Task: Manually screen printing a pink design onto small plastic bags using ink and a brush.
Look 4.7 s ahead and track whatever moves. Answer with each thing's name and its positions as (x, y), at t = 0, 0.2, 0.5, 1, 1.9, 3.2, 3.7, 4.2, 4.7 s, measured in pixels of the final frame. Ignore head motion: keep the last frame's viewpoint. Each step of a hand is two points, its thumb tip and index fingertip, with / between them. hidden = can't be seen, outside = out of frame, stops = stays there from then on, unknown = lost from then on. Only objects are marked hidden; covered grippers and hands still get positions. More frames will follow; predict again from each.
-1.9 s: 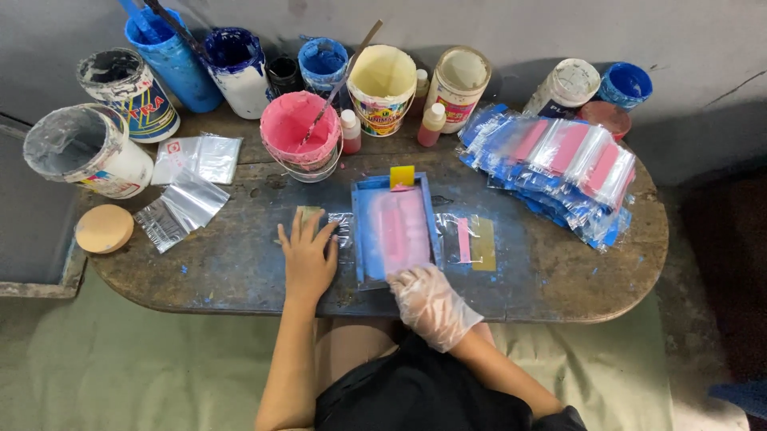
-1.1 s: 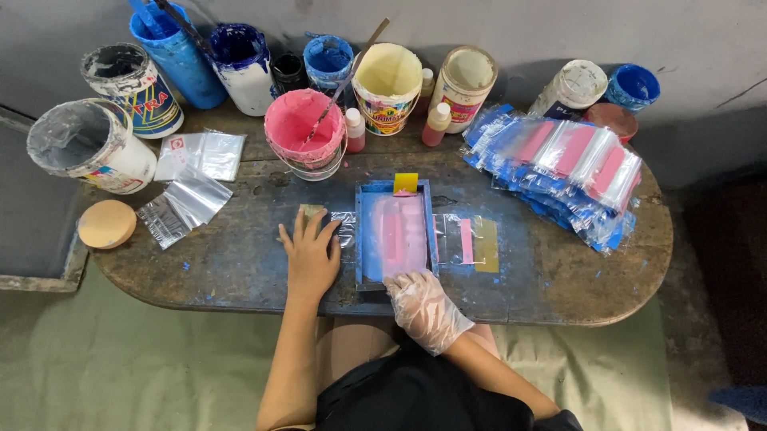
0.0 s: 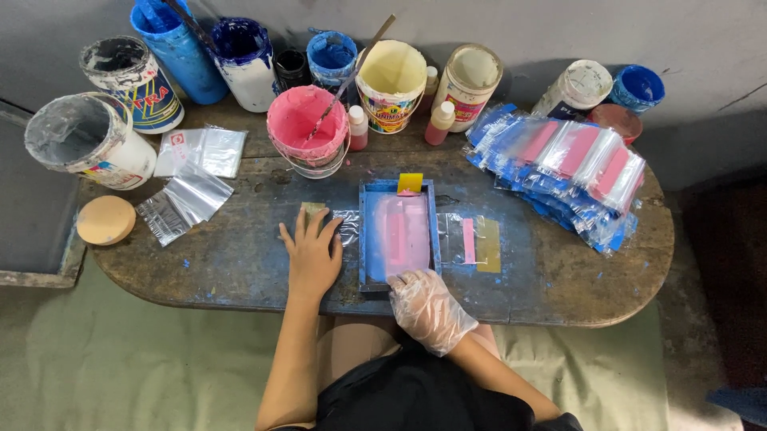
yellow squeegee: (410, 183) (410, 183) (410, 183) (410, 183) (402, 203) (400, 219) (398, 265) (402, 276) (405, 195)
left hand: (335, 237)/(340, 222) (334, 237)/(341, 222) (335, 238)/(341, 222) (370, 257)/(366, 223) (372, 262)/(366, 215) (374, 262)/(369, 221) stops
right hand: (391, 290)/(392, 285) (388, 291)/(389, 282) (398, 289)/(399, 276) (435, 215)/(429, 201) (413, 209)/(408, 205) (404, 233)/(401, 229) (402, 279)/(397, 270) (399, 273)/(400, 266) (410, 192)/(405, 186)

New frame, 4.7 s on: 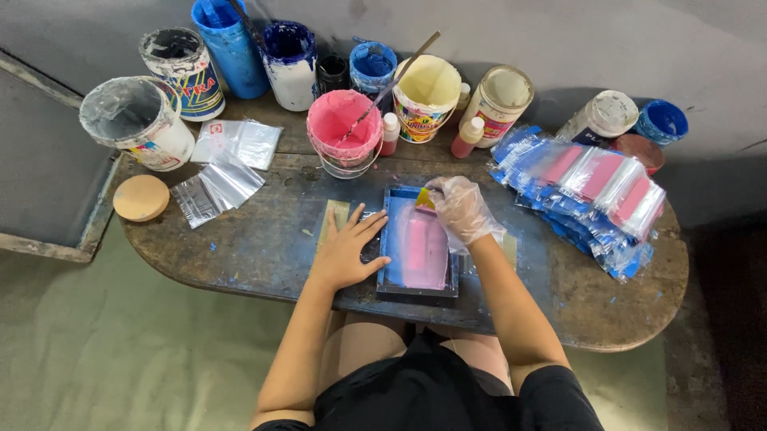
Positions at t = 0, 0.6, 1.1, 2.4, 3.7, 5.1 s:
blue screen printing frame: (418, 242) (418, 242) (420, 239) (418, 236) (381, 237) (489, 202)
yellow squeegee: (425, 199) (429, 192) (429, 192) (427, 185) (392, 186) (509, 149)
left hand: (390, 260)/(388, 221) (385, 247)/(376, 208) (391, 258)/(371, 220) (380, 250)/(372, 214) (346, 257)/(339, 221) (361, 233)/(363, 211)
right hand: (431, 196)/(427, 190) (457, 191)/(451, 180) (505, 240)/(519, 214) (500, 233)/(499, 208) (543, 234)/(548, 219) (496, 271)/(491, 259)

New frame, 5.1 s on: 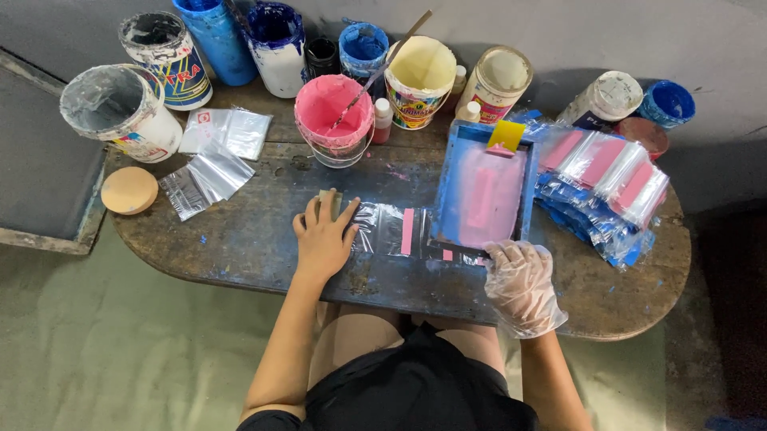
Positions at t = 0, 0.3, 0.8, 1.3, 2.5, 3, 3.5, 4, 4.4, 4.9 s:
blue screen printing frame: (485, 192) (484, 192) (507, 187) (524, 186) (526, 186) (448, 196) (402, 206) (398, 224) (366, 222) (364, 220)
yellow squeegee: (506, 136) (507, 139) (535, 132) (558, 136) (561, 135) (467, 143) (413, 153) (403, 172) (374, 174) (373, 170)
left hand: (354, 225)/(356, 202) (355, 224)/(356, 200) (393, 241)/(395, 223) (459, 278)/(461, 250) (472, 293)/(470, 251) (357, 235)/(362, 219) (351, 236)/(351, 214) (313, 222)/(318, 208) (291, 219)/(297, 212) (302, 220)/(307, 214)
right hand: (491, 263)/(485, 250) (490, 259)/(486, 249) (507, 250)/(503, 242) (520, 251)/(517, 243) (521, 252)/(516, 246) (454, 260)/(451, 252) (412, 265)/(409, 259) (412, 283)/(415, 281) (380, 283)/(376, 278) (377, 276)/(371, 272)

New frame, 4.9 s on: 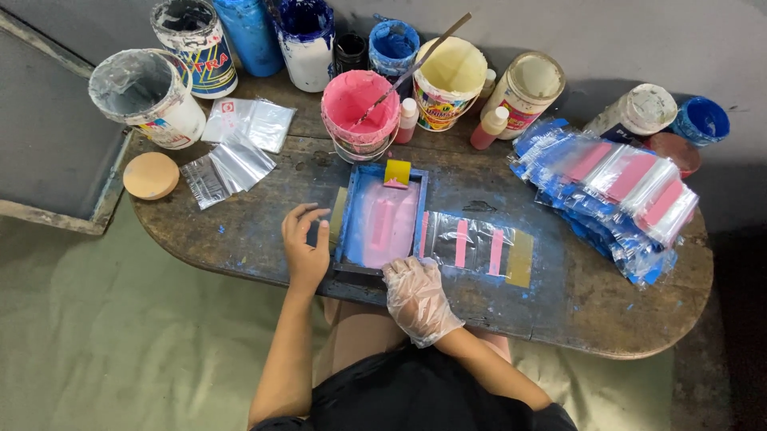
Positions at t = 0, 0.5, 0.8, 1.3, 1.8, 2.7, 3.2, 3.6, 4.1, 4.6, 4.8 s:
yellow squeegee: (397, 172) (396, 175) (396, 175) (396, 175) (396, 175) (380, 224) (398, 192) (389, 226) (395, 217) (374, 243) (374, 258)
left hand: (323, 219)/(329, 213) (339, 222)/(342, 213) (340, 223)/(346, 214) (341, 226)/(345, 212) (341, 229)/(338, 204) (342, 230)/(350, 200) stops
right hand: (393, 280)/(387, 275) (390, 281)/(388, 276) (391, 284)/(387, 278) (385, 288)/(387, 280) (413, 224)/(408, 217) (392, 235)/(388, 235) (408, 214)/(406, 216) (403, 242)/(403, 242) (408, 221)/(412, 227) (378, 239)/(380, 241) (381, 236)/(381, 236)

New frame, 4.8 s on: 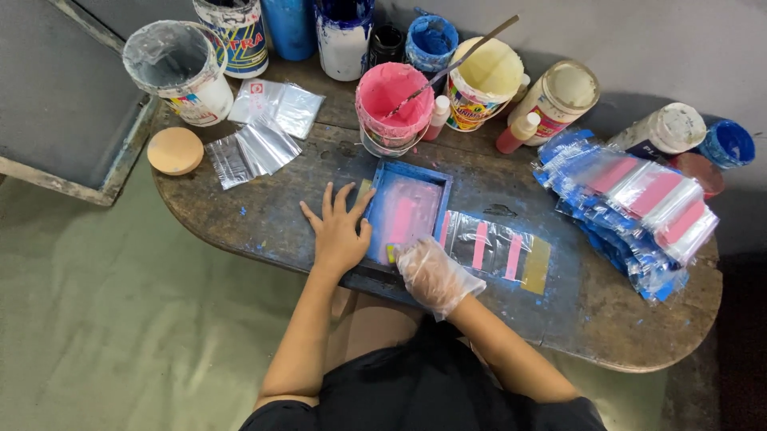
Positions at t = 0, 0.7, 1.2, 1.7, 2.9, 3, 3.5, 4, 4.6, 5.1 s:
blue screen printing frame: (404, 218) (404, 218) (401, 223) (403, 220) (403, 216) (404, 218) (405, 223) (360, 220) (321, 203) (329, 214)
yellow squeegee: (392, 253) (408, 177) (413, 174) (413, 174) (414, 168) (415, 170) (419, 174) (371, 164) (329, 155) (340, 163)
left hand: (363, 222)/(374, 193) (360, 221)/(359, 189) (348, 213)/(351, 196) (359, 236)/(351, 212) (359, 235)/(350, 204) (358, 235)/(349, 203) (354, 238)/(345, 204) (308, 241)/(293, 209) (276, 228)/(263, 201) (280, 232)/(267, 208)
right hand: (400, 231)/(399, 232) (415, 174)/(412, 167) (479, 199)/(476, 194) (470, 240)/(493, 226) (460, 230)/(480, 228) (462, 228)/(483, 231) (461, 229)/(473, 230) (461, 231)/(483, 230) (473, 232)/(496, 235) (496, 241)/(515, 244)

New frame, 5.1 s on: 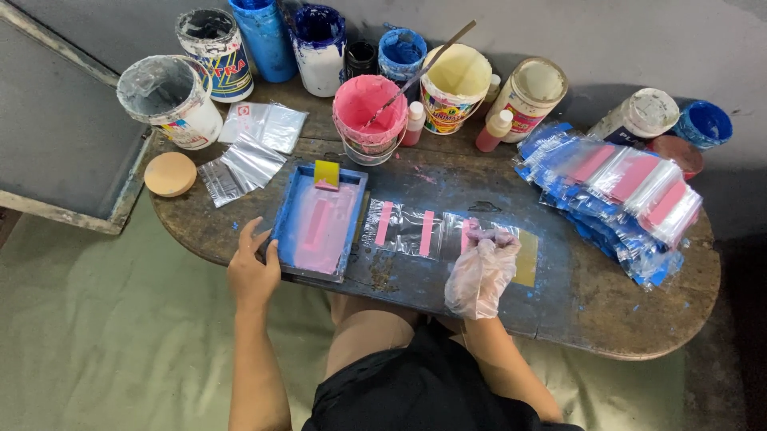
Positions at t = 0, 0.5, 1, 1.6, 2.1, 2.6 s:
strip of clear plastic bags: (440, 236) (440, 236) (450, 237) (468, 230) (458, 231) (443, 240)
left hand: (273, 243)/(259, 221) (284, 220)/(276, 204) (377, 193)/(378, 194) (388, 189)/(389, 192) (416, 208)/(422, 214) (402, 202)/(413, 207)
right hand: (482, 237)/(500, 238) (501, 243)/(519, 246) (573, 259)/(576, 253) (558, 242)/(552, 235) (490, 213)/(479, 204) (467, 217)/(460, 220)

